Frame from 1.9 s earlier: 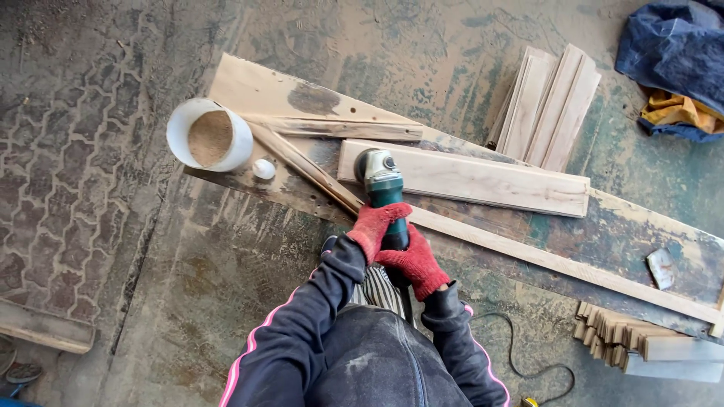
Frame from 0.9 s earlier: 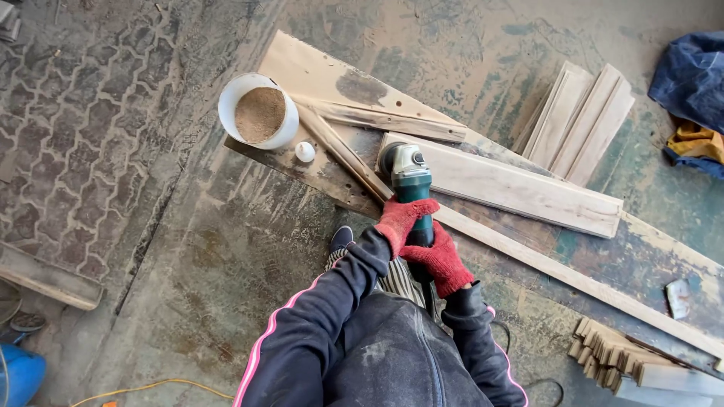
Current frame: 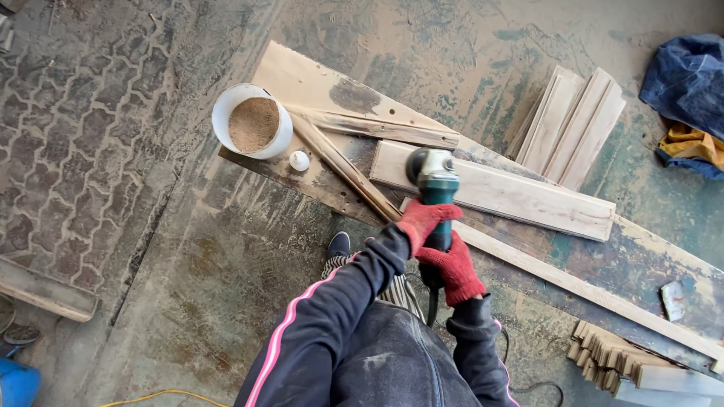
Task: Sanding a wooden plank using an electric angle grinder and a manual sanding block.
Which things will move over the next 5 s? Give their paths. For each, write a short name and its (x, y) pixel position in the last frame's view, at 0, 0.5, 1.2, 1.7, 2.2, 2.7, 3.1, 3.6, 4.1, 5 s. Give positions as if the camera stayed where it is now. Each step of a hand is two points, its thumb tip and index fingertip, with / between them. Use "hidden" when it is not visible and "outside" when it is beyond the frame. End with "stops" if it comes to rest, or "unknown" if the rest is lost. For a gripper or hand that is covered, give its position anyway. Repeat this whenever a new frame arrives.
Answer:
green electric angle grinder: (436, 206) (407, 198) (427, 196) (473, 216) (405, 201) (455, 218) (390, 207) (463, 217) (455, 224) (623, 315)
left hand: (457, 214)/(441, 203) (431, 205)/(414, 196) (450, 204)/(433, 193) (495, 228)/(478, 215) (431, 207)/(414, 199) (474, 233)/(458, 217) (415, 209)/(396, 203) (484, 224)/(468, 210) (477, 238)/(460, 224) (495, 220)/(517, 165)
right hand: (406, 255)/(428, 241) (385, 252)/(405, 232) (399, 244)/(419, 230) (431, 255)/(451, 247) (382, 254)/(402, 236) (418, 265)/(439, 253) (378, 263)/(395, 235) (431, 253)/(448, 244) (422, 264)/(441, 251) (582, 334)/(595, 306)

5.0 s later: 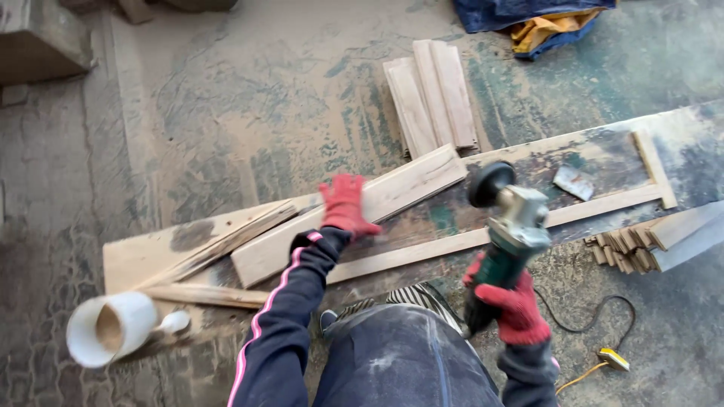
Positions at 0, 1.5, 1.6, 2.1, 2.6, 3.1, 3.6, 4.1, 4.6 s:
green electric angle grinder: (505, 249) (602, 223) (603, 227) (605, 241) (599, 241) (593, 233) (575, 239) (402, 254) (368, 264)
wide grooved wooden plank: (353, 214) (372, 237) (366, 236) (350, 230) (384, 223) (358, 234) (371, 228) stops
left hand: (380, 232)/(359, 178) (383, 264)/(367, 250) (365, 253)/(348, 246) (333, 254)/(328, 267) (407, 202)/(390, 202) (386, 219)/(367, 205) (514, 250)/(494, 224) (429, 266)/(418, 247) (393, 269)/(382, 253)
right hand: (481, 296)/(482, 257) (586, 248)/(569, 224) (589, 247)/(572, 223) (589, 256)/(576, 235) (583, 255)/(569, 233) (579, 252)/(564, 230) (553, 267)/(544, 242) (403, 320)/(412, 295) (360, 313)/(377, 297)

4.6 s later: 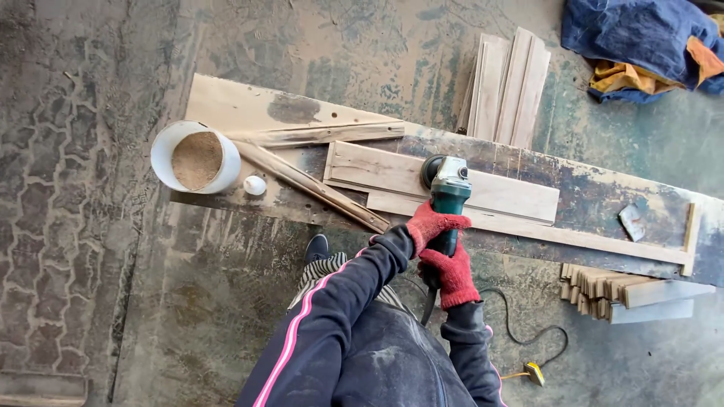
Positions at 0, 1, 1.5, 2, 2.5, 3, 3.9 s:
green electric angle grinder: (445, 213) (421, 204) (380, 194) (384, 195) (449, 210) (435, 205) (398, 197)
left hand: (474, 226)/(455, 209) (446, 215)/(430, 201) (404, 200)/(388, 191) (410, 199)/(395, 191) (472, 221)/(454, 208) (460, 214)/(442, 202) (419, 204)/(405, 195)
right hand: (419, 253)/(435, 247) (402, 247)/(415, 239) (369, 243)/(384, 233) (375, 244)/(389, 235) (426, 248)/(438, 244) (417, 247)/(429, 240) (384, 246)/(398, 237)

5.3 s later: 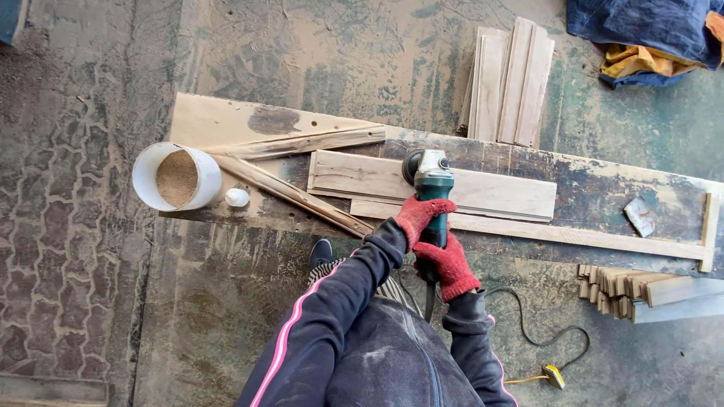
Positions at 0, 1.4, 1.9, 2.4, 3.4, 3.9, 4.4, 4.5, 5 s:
green electric angle grinder: (431, 203) (426, 215) (414, 207) (403, 198) (413, 194) (375, 199) (391, 207) (378, 207) (380, 212)
left hand: (451, 209)/(437, 199) (454, 221)/(436, 213) (437, 207)/(422, 202) (424, 198)/(409, 194) (433, 193)/(419, 190) (396, 196)/(383, 194) (410, 206)/(398, 201) (399, 207)/(387, 204) (397, 207)/(386, 206)
right hand: (413, 245)/(426, 241) (410, 264)/(423, 255) (399, 256)/(413, 247) (388, 246)/(403, 239) (390, 243)/(407, 233) (366, 251)/(381, 239) (376, 256)/(392, 245) (365, 260)/(382, 247) (359, 265)/(377, 250)

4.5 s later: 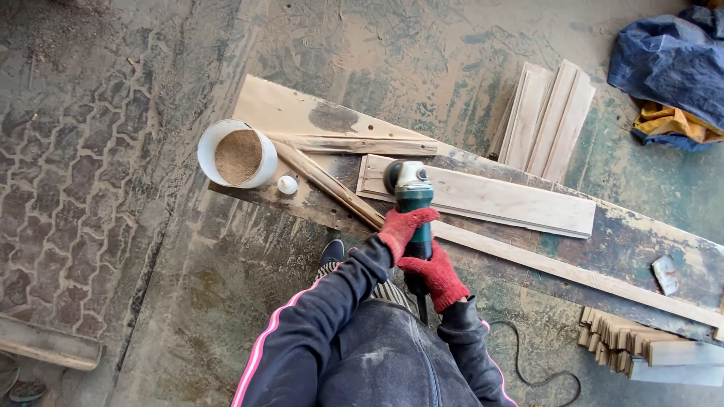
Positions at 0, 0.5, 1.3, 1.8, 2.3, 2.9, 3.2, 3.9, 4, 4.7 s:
green electric angle grinder: (414, 213) (416, 217) (439, 215) (431, 216) (399, 201) (413, 204) (453, 215) (393, 212) (411, 212) (444, 224)
left hand: (435, 216)/(421, 211) (434, 216)/(420, 212) (458, 217)/(443, 209) (451, 219)/(434, 213) (423, 202)/(407, 199) (437, 207)/(422, 203) (473, 219)/(458, 211) (419, 213)/(403, 209) (434, 214)/(419, 209) (472, 234)/(454, 223)
right hand: (396, 262)/(412, 252) (391, 266)/(409, 254) (415, 260)/(431, 254) (407, 263)/(423, 255) (380, 252)/(398, 242) (395, 254)/(412, 244) (421, 259)/(437, 253) (380, 268)/(396, 250) (393, 265)/(409, 249) (419, 272)/(433, 265)

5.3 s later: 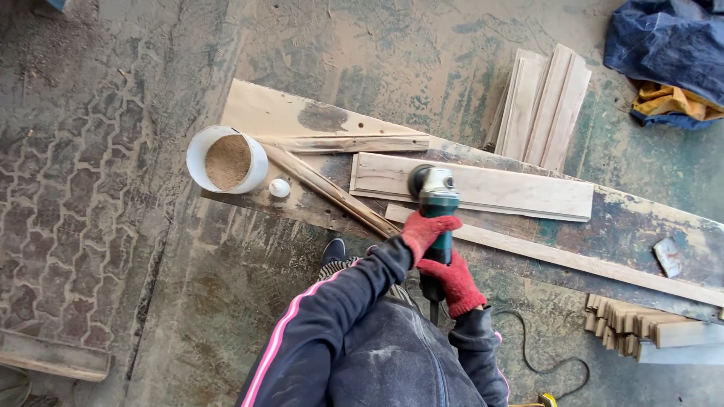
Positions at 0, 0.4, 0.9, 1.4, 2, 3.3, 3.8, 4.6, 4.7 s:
green electric angle grinder: (436, 219) (423, 211) (411, 204) (418, 206) (418, 207) (463, 212) (408, 205) (439, 214) (427, 217)
left hand: (458, 223)/(443, 215) (446, 213)/(429, 206) (435, 205)/(419, 200) (436, 207)/(423, 201) (435, 201)/(427, 204) (482, 216)/(466, 207) (432, 209)/(417, 203) (459, 223)/(442, 213) (445, 222)/(430, 213)
right hand: (412, 264)/(427, 258) (405, 258)/(419, 250) (395, 251)/(410, 244) (398, 253)/(412, 247) (398, 253)/(413, 247) (431, 251)/(444, 247) (390, 256)/(405, 244) (412, 262)/(427, 254) (404, 265)/(419, 254)

